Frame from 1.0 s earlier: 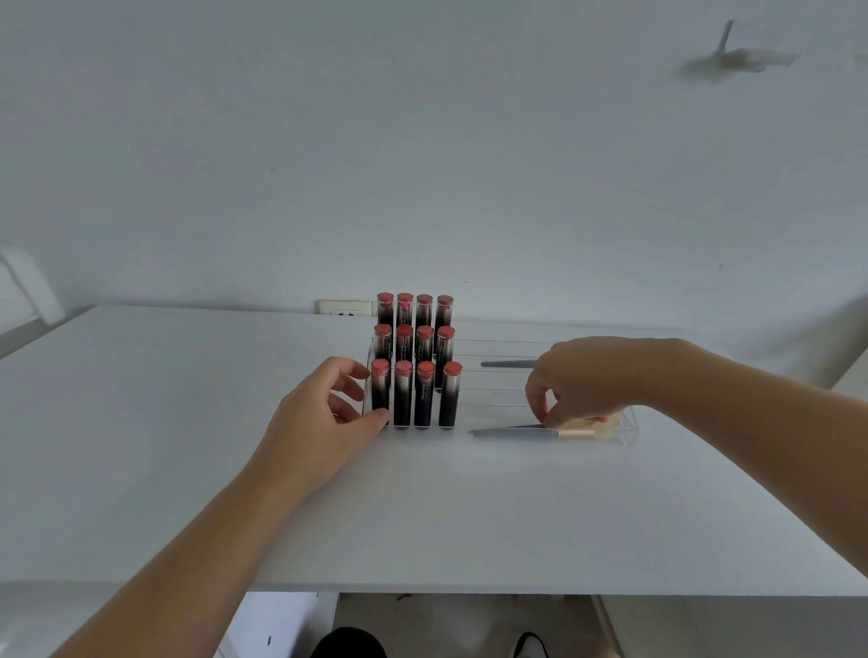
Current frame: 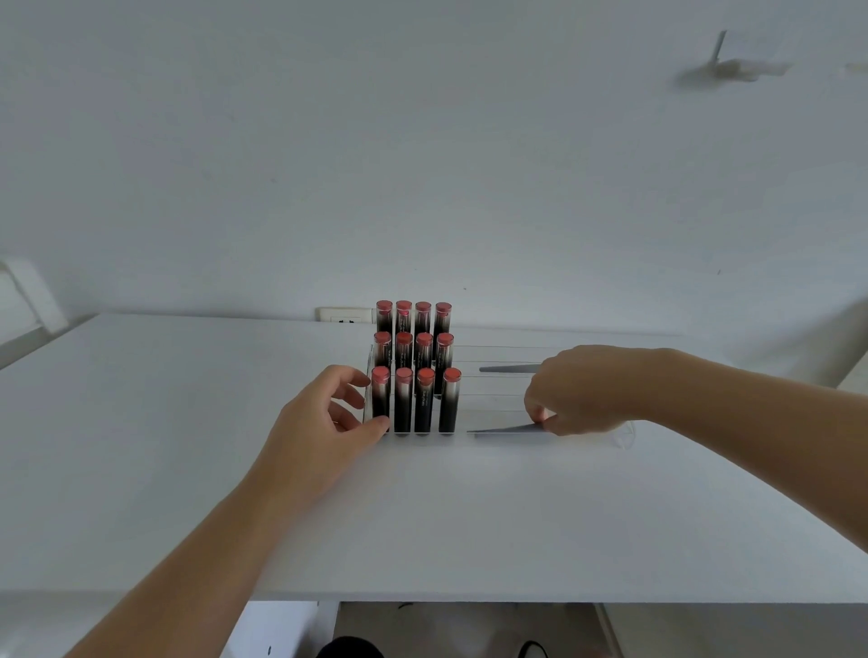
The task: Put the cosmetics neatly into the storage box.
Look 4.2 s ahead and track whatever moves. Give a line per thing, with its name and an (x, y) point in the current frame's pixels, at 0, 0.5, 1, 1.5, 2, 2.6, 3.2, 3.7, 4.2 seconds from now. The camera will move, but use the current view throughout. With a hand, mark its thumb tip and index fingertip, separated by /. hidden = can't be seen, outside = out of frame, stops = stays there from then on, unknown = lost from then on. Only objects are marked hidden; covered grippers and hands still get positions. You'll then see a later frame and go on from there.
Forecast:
clear acrylic tiered storage box: (494, 395) (494, 395) (494, 395) (494, 395) (494, 395) (494, 395) (495, 393) (486, 381) (483, 374)
gray-handled makeup brush with gold ferrule: (537, 427) (545, 372) (547, 390) stops
left hand: (387, 419)/(371, 388) (386, 419)/(370, 391) (385, 420)/(372, 390) (385, 420)/(371, 392) (385, 421)/(371, 392) (386, 420)/(367, 381) (393, 436)/(381, 387) (387, 417)/(386, 383) (390, 410)/(390, 382)
right hand: (544, 415)/(537, 421) (556, 377)/(557, 376) (542, 385)/(539, 387) (552, 352)/(554, 357) (561, 359)/(568, 367) (611, 340)/(606, 330) (623, 401)/(606, 408) (612, 390)/(595, 395) (609, 388)/(590, 392)

